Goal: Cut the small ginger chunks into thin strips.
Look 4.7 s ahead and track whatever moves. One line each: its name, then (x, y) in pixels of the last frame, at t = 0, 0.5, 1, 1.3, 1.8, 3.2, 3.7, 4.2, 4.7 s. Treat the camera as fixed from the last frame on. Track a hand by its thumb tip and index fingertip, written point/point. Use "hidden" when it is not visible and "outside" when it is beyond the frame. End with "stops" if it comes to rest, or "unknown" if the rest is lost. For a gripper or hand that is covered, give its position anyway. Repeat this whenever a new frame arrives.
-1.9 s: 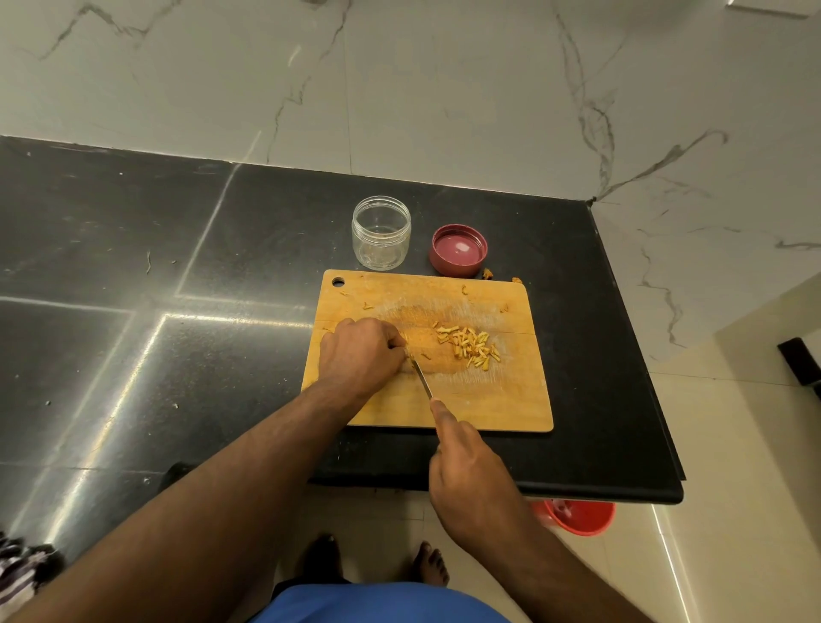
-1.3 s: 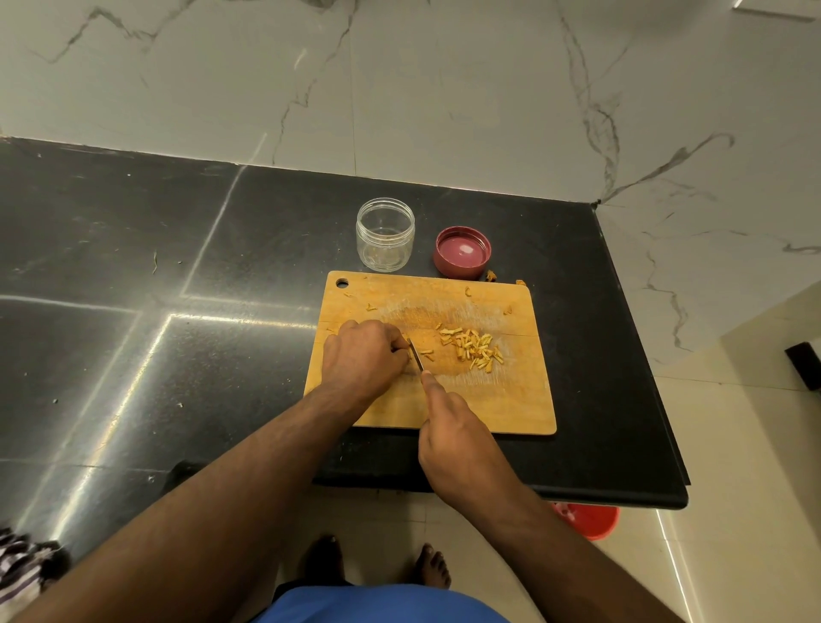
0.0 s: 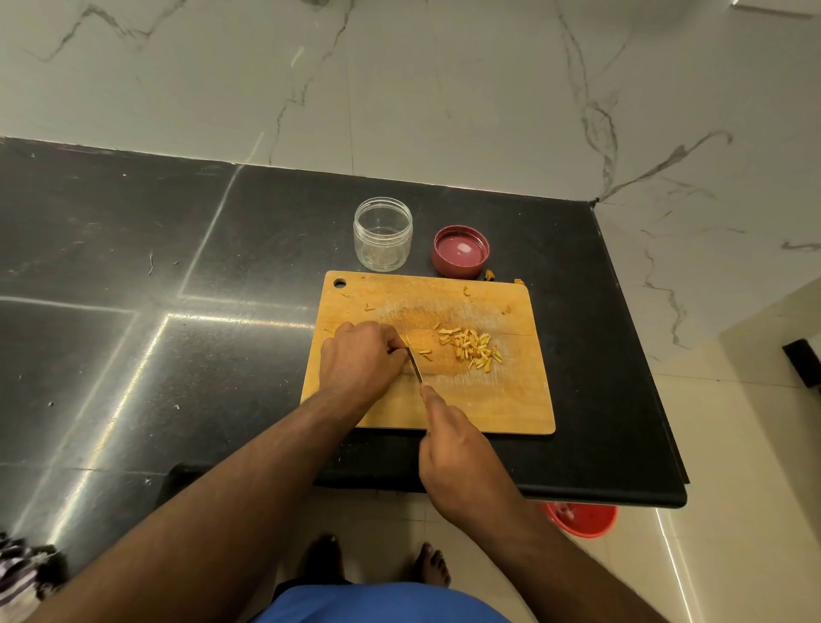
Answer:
yellow-handled knife: (422, 383) (426, 382) (424, 389) (445, 394) (465, 392) (442, 371) (453, 377) (454, 388) (458, 386)
small ginger chunk: hidden hidden hidden hidden hidden (348, 345) (378, 347) (412, 348) (411, 348)
left hand: (399, 344)/(400, 348) (400, 348)/(400, 347) (400, 349)/(402, 353) (394, 345)/(400, 342) (343, 338)/(357, 327) (350, 344)/(350, 336) (366, 327)/(367, 323) (387, 328)/(401, 322) (404, 344)/(400, 329)
right hand: (425, 425)/(422, 372) (429, 423)/(427, 370) (427, 429)/(424, 378) (447, 436)/(443, 383) (460, 433)/(460, 384) (446, 407)/(444, 361) (458, 429)/(452, 378) (458, 424)/(458, 374) (460, 418)/(460, 368)

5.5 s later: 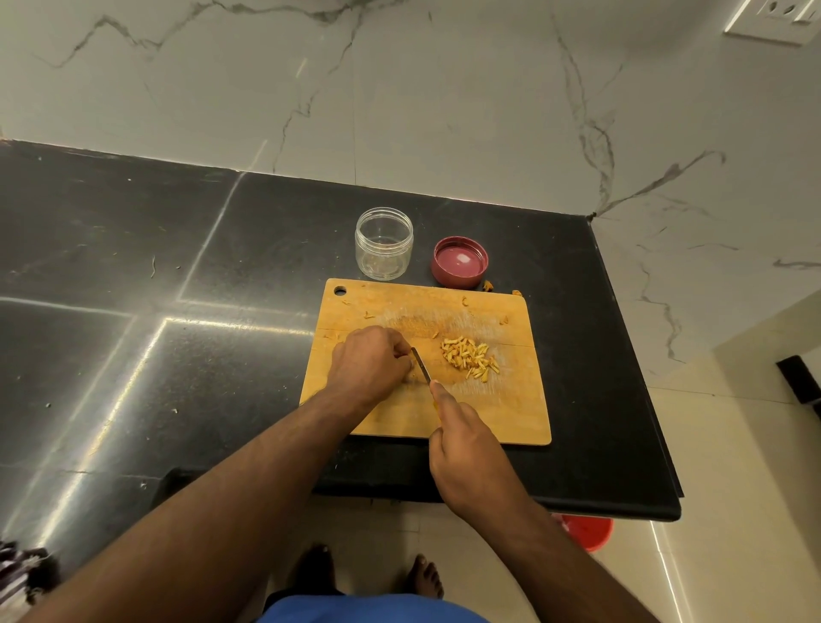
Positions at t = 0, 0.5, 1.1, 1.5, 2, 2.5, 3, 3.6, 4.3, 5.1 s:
yellow-handled knife: (430, 383) (431, 388) (432, 386) (424, 378) (449, 391) (426, 382) (440, 399) (428, 384) (448, 391) (424, 389)
right hand: (434, 419)/(432, 370) (432, 426)/(430, 376) (435, 421)/(431, 371) (431, 412)/(425, 365) (447, 433)/(447, 379) (431, 419)/(427, 369) (444, 436)/(443, 383) (431, 418)/(428, 367) (447, 433)/(444, 382) (426, 425)/(423, 376)

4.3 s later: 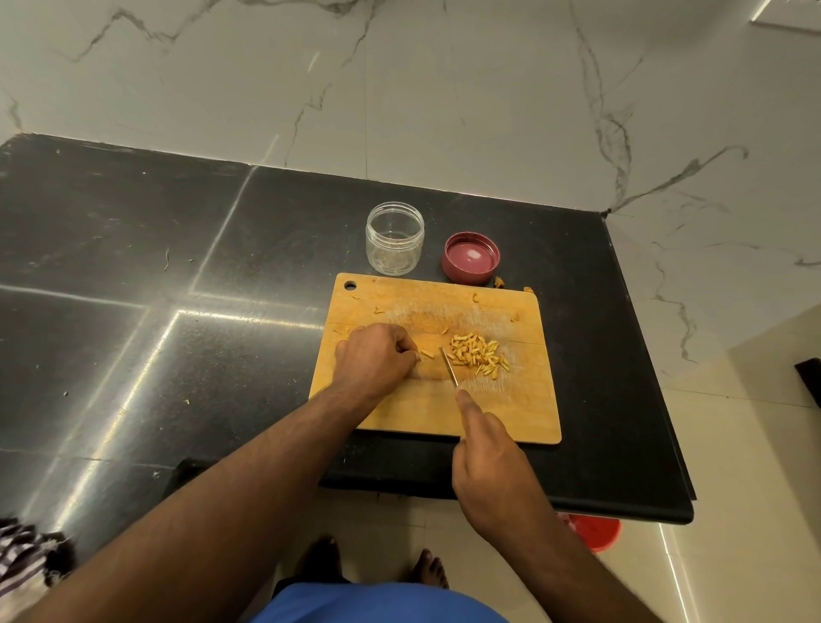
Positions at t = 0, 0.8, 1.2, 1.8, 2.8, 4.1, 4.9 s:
yellow-handled knife: (458, 388) (433, 385) (463, 394) (475, 390) (494, 393) (462, 398) (438, 389)
small ginger chunk: hidden hidden hidden (371, 362) hidden (416, 367) (420, 370)
left hand: (411, 349)/(414, 352) (411, 349)/(415, 353) (402, 347)/(410, 342) (364, 349)/(375, 341) (383, 353)/(388, 345) (419, 361)/(415, 346) (416, 361)/(416, 357)
right hand: (456, 430)/(454, 378) (435, 421)/(433, 372) (464, 433)/(463, 379) (473, 431)/(475, 382) (499, 426)/(495, 378) (468, 425)/(464, 378) (441, 424)/(438, 374)

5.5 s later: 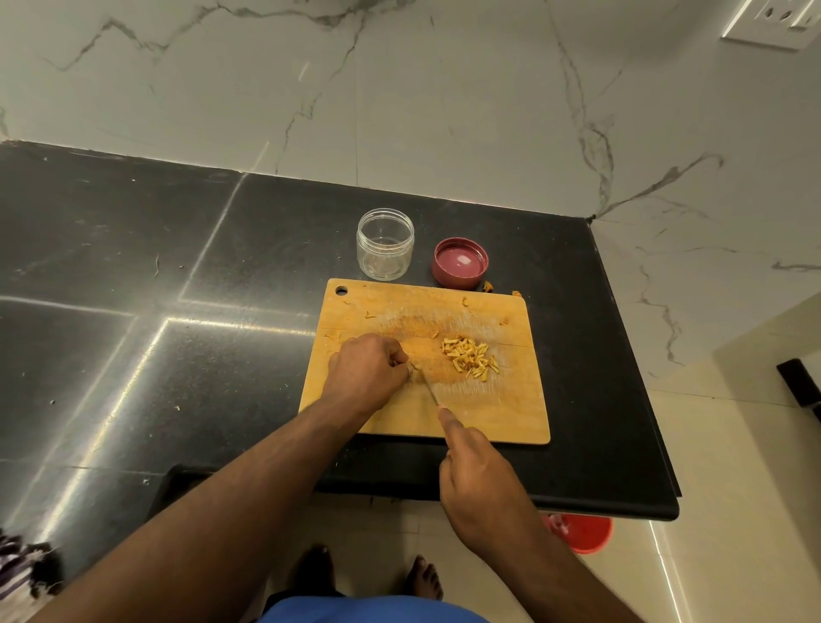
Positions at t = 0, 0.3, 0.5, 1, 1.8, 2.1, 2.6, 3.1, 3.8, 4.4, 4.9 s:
yellow-handled knife: (437, 406) (437, 396) (427, 391) (422, 390) (426, 392) (419, 387) (444, 397) (420, 388) (434, 398) stops
right hand: (446, 444)/(442, 392) (440, 431)/(439, 379) (431, 429)/(428, 378) (425, 431)/(422, 380) (428, 428)/(426, 378) (422, 425)/(420, 376) (444, 440)/(443, 386) (423, 427)/(421, 378) (434, 436)/(434, 383) stops

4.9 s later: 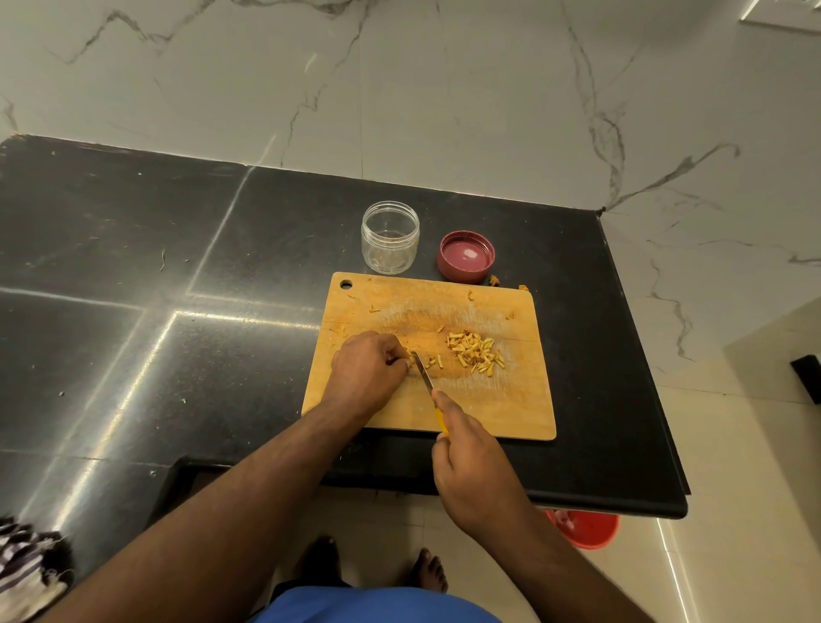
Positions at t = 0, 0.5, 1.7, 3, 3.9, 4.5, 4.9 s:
yellow-handled knife: (432, 393) (436, 389) (446, 375) (438, 376) (434, 380) (431, 384) (418, 374)
left hand: (404, 357)/(406, 357) (402, 354)/(406, 345) (420, 313)/(424, 329) (356, 329)/(327, 317) (342, 314)/(343, 309) (330, 323)/(336, 309) (318, 296)/(336, 277)
right hand: (436, 427)/(434, 379) (442, 424)/(440, 374) (445, 400)/(445, 352) (444, 405)/(439, 363) (436, 409)/(432, 366) (433, 411)/(429, 370) (427, 406)/(415, 369)

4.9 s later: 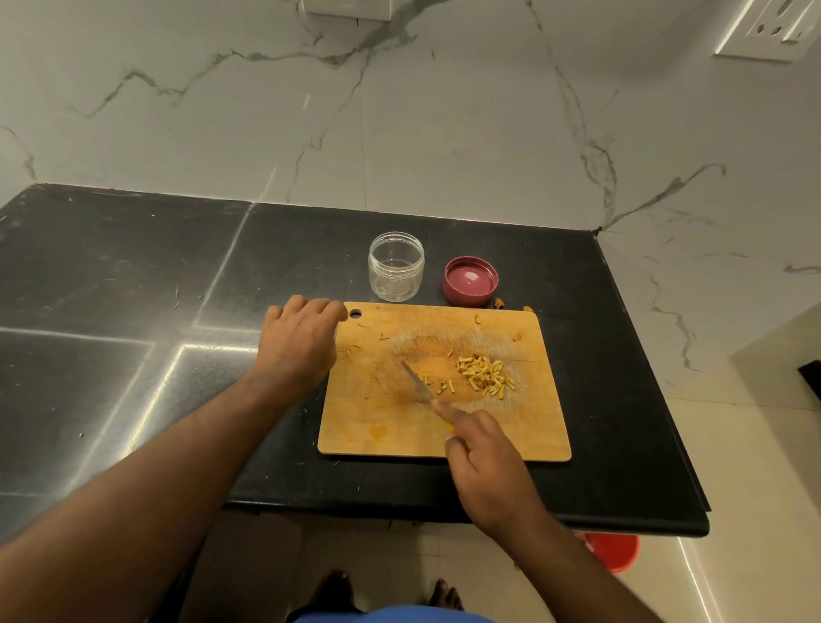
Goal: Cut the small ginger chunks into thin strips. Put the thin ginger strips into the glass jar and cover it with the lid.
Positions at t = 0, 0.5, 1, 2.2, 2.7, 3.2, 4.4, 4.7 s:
yellow-handled knife: (432, 401) (401, 416) (410, 424) stops
clear glass jar: (396, 267) (396, 267) (396, 267) (424, 291) (389, 317) (382, 336) (392, 337) (406, 336)
pile of thin ginger strips: (485, 375) (485, 375) (485, 375) (485, 375) (485, 375) (468, 369) hidden hidden
left hand: (330, 327)/(346, 308) (377, 352)/(386, 338) (418, 308)/(362, 252) (437, 331)/(406, 237) (348, 282)/(391, 295) (336, 305)/(380, 317) (351, 308)/(396, 320) (367, 308)/(413, 321)
right hand: (443, 433)/(428, 395) (411, 437)/(410, 405) (454, 406)/(455, 364) (453, 290)/(455, 285) (489, 311)/(483, 298) (490, 376)/(484, 358) (439, 377)/(435, 371) (438, 384)/(439, 379)

